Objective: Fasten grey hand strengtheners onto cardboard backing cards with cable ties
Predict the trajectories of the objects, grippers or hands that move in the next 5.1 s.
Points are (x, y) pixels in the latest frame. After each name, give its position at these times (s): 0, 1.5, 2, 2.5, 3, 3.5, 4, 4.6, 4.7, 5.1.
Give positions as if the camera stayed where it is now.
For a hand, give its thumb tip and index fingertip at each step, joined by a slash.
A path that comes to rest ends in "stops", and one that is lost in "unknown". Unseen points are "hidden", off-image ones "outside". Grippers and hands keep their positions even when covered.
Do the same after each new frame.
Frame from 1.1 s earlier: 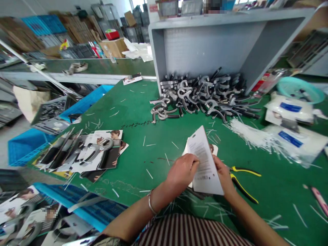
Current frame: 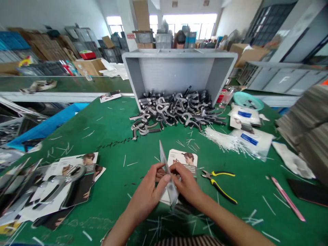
printed cardboard backing card: (168, 175) (157, 186) (171, 184) (183, 180) (184, 177) (185, 178) (183, 173) (177, 172) (176, 168) (177, 174)
white cable tie: hidden (151, 185) (171, 183) (189, 181) (188, 181) (192, 181) hidden hidden hidden hidden
white cable tie: hidden hidden hidden hidden (215, 136) (193, 163) (219, 162) (196, 155) (201, 155) (208, 156)
left hand: (167, 176)/(165, 166) (151, 186)/(151, 183) (168, 165)/(177, 167) (177, 166)/(175, 164) (178, 165)/(175, 162) (182, 171)/(182, 163) (206, 199)/(210, 192) (165, 178)/(164, 172) (159, 170)/(159, 166) (164, 178)/(165, 167)
right hand: (171, 174)/(169, 175) (161, 183)/(158, 184) (179, 183)/(175, 184) (216, 146)/(215, 146) (217, 135)/(219, 138) (195, 161)/(196, 167) (215, 153)/(214, 154) (195, 159)/(195, 160) (197, 159)/(198, 160) (206, 158)/(207, 159)

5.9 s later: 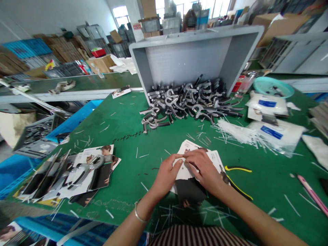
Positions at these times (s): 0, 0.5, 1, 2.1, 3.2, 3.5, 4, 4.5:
printed cardboard backing card: (197, 176) (208, 189) (206, 189) (198, 203) (198, 221) (198, 187) (195, 183) (191, 184)
white cable tie: (211, 162) (205, 169) (204, 169) (202, 185) (203, 202) (202, 171) (199, 169) (182, 168)
left hand: (182, 160)/(186, 158) (182, 167)/(181, 168) (177, 192)/(182, 191) (179, 177)/(183, 175) (182, 195)/(185, 197) (182, 172)/(183, 169) (181, 164)/(177, 159) (177, 160)/(175, 156)
right hand: (190, 163)/(185, 163) (191, 162)/(191, 162) (190, 162)/(192, 163) (188, 171)/(186, 171) (186, 195)/(186, 184) (186, 162)/(186, 162) (183, 162)/(183, 156) (178, 169)/(176, 169)

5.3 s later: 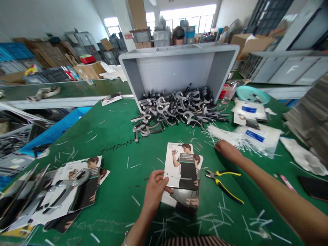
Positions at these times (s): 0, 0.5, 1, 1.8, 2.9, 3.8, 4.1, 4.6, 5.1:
grey hand strengthener: (139, 131) (139, 131) (139, 130) (194, 159) (184, 178) stops
yellow-handled cutting pliers: (222, 181) (216, 175) (252, 161) (251, 165) stops
white cable tie: (179, 179) (188, 189) stops
left hand: (169, 175)/(163, 172) (145, 154)/(145, 152) (142, 134)/(141, 137) (168, 172)/(170, 161) (183, 167)/(187, 166) (185, 170)/(187, 167) (183, 169)/(187, 165) stops
right hand: (216, 147)/(217, 149) (209, 172)/(207, 168) (236, 155)/(232, 153) (201, 168)/(206, 176) (184, 181)/(185, 184) (184, 177)/(183, 180) (186, 171)/(186, 172) (187, 176)/(187, 179) (185, 174)/(186, 177)

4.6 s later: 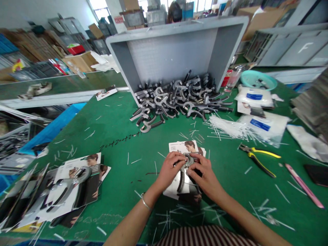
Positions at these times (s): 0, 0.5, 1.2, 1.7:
right hand: (190, 170)/(190, 173) (188, 168)/(189, 171) (187, 165)/(188, 168) (188, 163)/(185, 160)

